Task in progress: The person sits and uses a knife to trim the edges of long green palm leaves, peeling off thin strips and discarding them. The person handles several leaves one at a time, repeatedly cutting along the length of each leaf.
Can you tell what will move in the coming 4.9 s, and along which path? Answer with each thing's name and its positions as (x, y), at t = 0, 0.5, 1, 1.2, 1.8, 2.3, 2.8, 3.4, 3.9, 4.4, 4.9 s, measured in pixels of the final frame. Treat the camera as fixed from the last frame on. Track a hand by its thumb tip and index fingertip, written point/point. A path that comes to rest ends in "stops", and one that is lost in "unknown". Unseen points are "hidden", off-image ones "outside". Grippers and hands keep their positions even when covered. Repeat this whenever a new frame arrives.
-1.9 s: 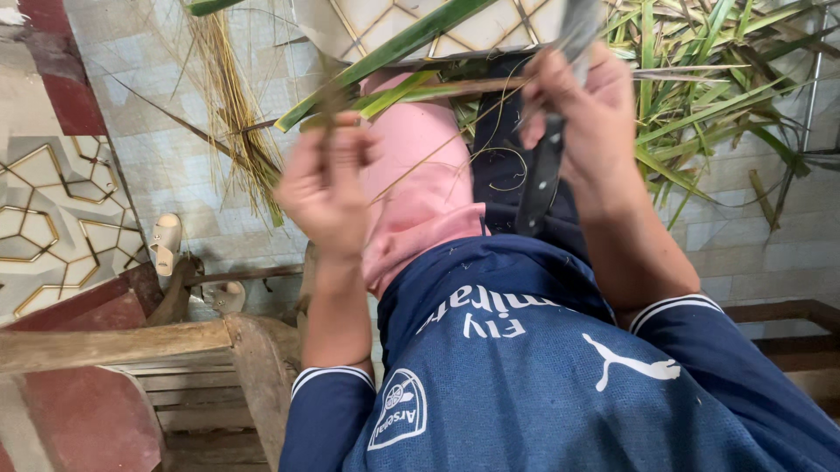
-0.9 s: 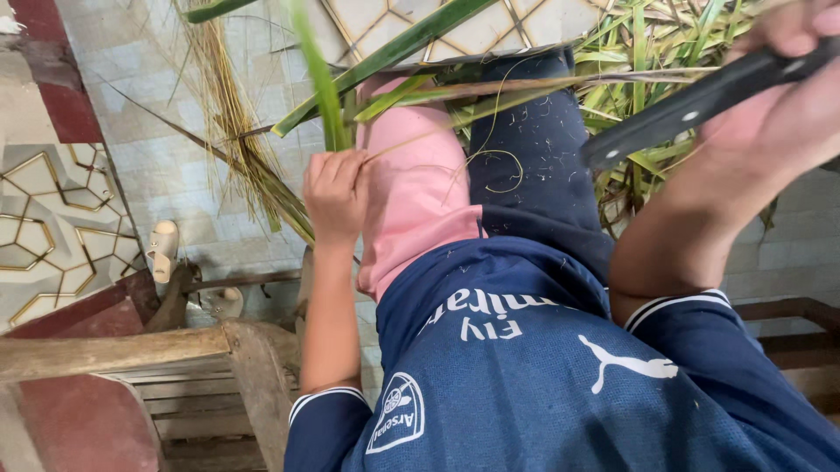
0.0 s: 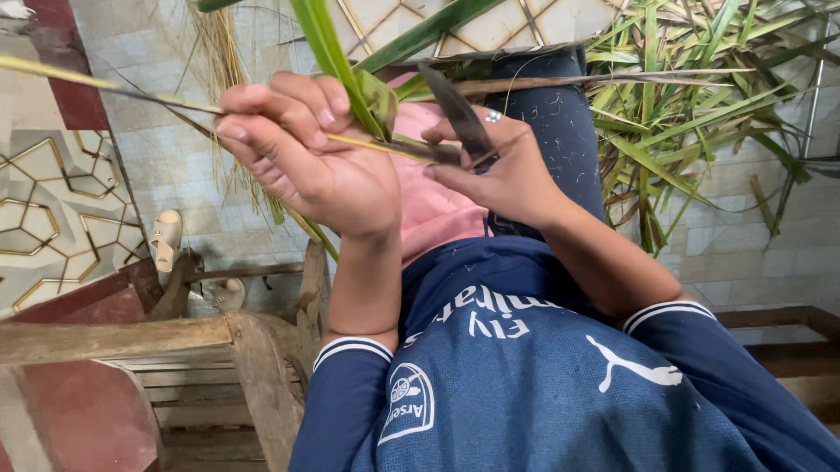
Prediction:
black-handled knife: (466, 125) (546, 103) (559, 72) (615, 70) (535, 109) (535, 87) (500, 103) (606, 107) (583, 91) (580, 68) (614, 55)
green palm leaf with thin midrib: (335, 138) (304, 112) hidden hidden hidden hidden hidden hidden hidden hidden hidden
long green palm leaf with yellow midrib: hidden (579, 35) (507, 88) (500, 54) (479, 70) (491, 61) (539, 87) (562, 98) (567, 107) (561, 117) (557, 141)
left hand: (233, 120)/(272, 105) (397, 149)/(388, 145) (467, 128)/(462, 129) (447, 93)/(455, 96) (451, 75)/(464, 86) (449, 76)/(462, 90) (480, 118)/(483, 125) (455, 152)/(465, 161) (465, 156)/(479, 156) (478, 171)/(487, 159) (452, 199)/(465, 195)
right hand: (427, 171)/(456, 177) (531, 54)/(524, 56) (562, 47)/(556, 27) (591, 74)/(592, 36) (529, 100)/(515, 102) (530, 93)/(526, 98) (514, 122)/(498, 61) (625, 36)/(612, 35) (587, 85)/(574, 87) (584, 96)/(567, 95) (606, 77)/(591, 68)

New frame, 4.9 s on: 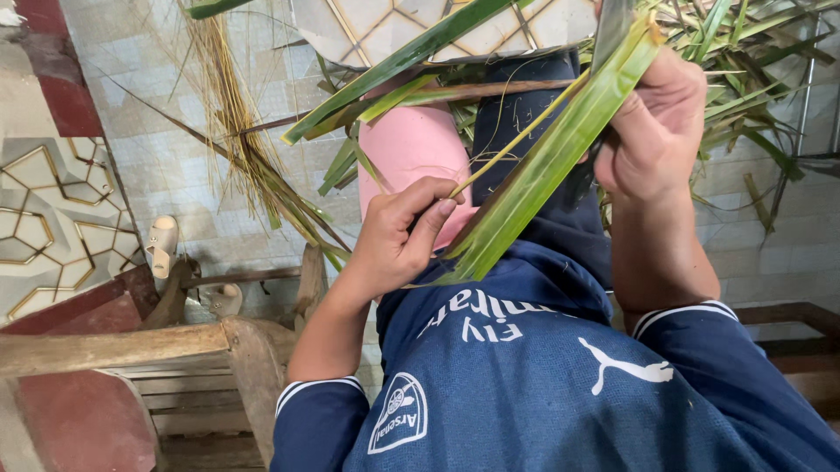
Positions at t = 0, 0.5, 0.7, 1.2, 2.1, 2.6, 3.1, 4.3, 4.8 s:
black-handled knife: (606, 59) (594, 109) (582, 106) (553, 99) (548, 152) (541, 172) (573, 134) (538, 176) (556, 163)
long green palm leaf with yellow midrib: (551, 144) (543, 127) (546, 125) (520, 89) (520, 108) (522, 107) (517, 121) (535, 96) (529, 118)
left hand: (448, 202)/(460, 198) (446, 194)/(460, 192) (434, 192)/(456, 182) (485, 156)/(490, 133) (479, 168)/(495, 165) (465, 194)/(481, 174) (472, 201)/(475, 164) (503, 167)/(510, 138) (500, 187)/(506, 162)
right hand: (599, 80)/(584, 72) (588, 44)/(592, 14) (702, 2)/(663, 13) (556, 63)/(567, 57) (533, 152)/(506, 92) (536, 153)/(504, 96) (562, 125)/(545, 55) (533, 169)/(510, 117) (548, 153)/(534, 93)

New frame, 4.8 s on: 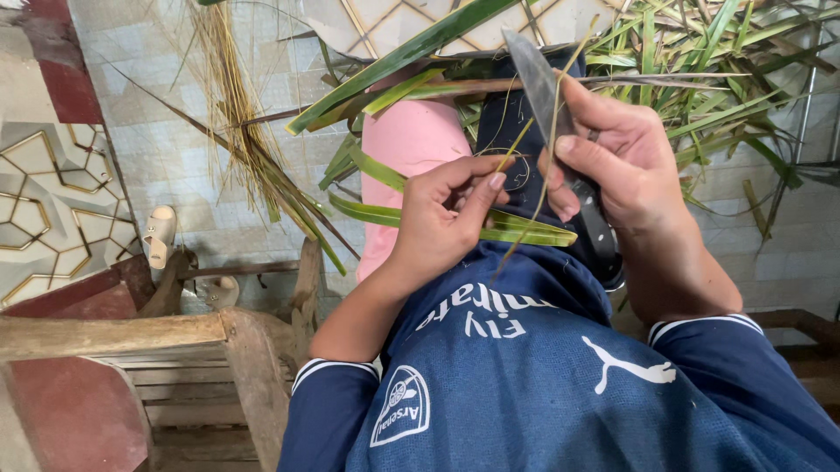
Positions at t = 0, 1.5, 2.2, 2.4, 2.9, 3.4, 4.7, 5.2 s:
black-handled knife: (564, 157) (593, 110) (555, 170) (555, 172) (573, 152) (541, 182) (622, 112) (596, 52)
long green palm leaf with yellow midrib: (538, 111) (537, 102) (553, 108) (551, 107) (552, 120) (556, 103) (552, 108) (525, 87)
left hand: (506, 181)/(513, 157) (486, 187)/(491, 176) (486, 186)/(494, 178) (490, 196)/(501, 178) (490, 187)/(505, 192) (508, 166)/(523, 164) (481, 177)/(500, 184) (458, 143)/(485, 113)
right hand: (557, 147)/(545, 85) (595, 80)/(569, 26) (547, 175)/(523, 113) (551, 172)/(530, 107) (570, 155)/(543, 91) (544, 176)/(516, 133) (621, 93)/(607, 18) (560, 65)/outside

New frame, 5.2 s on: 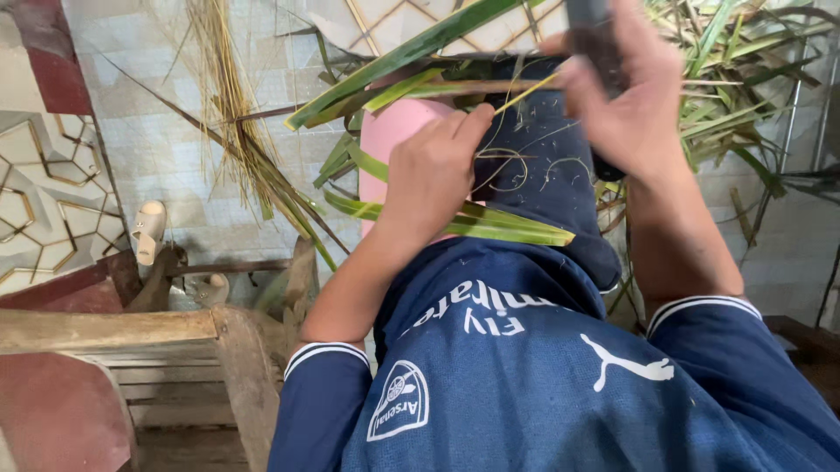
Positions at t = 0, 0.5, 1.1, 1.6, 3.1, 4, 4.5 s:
black-handled knife: (597, 59) (529, 126) (528, 154) (561, 129) (536, 183) (536, 203) (573, 168)
long green palm leaf with yellow midrib: (528, 92) (472, 62) (512, 80) (502, 126) (526, 116) (520, 132) (525, 148)
left hand: (459, 145)/(487, 116) (485, 78)/(483, 49) (489, 125)/(490, 139) (449, 196)/(458, 192) (495, 169)/(506, 154) (491, 170)/(493, 183) (494, 198)/(496, 195)
right hand: (562, 71)/(573, 3) (504, 99)/(502, 82) (515, 134)/(495, 75) (554, 112)/(548, 58) (530, 168)/(523, 119) (527, 182)/(502, 131) (570, 153)/(546, 110)

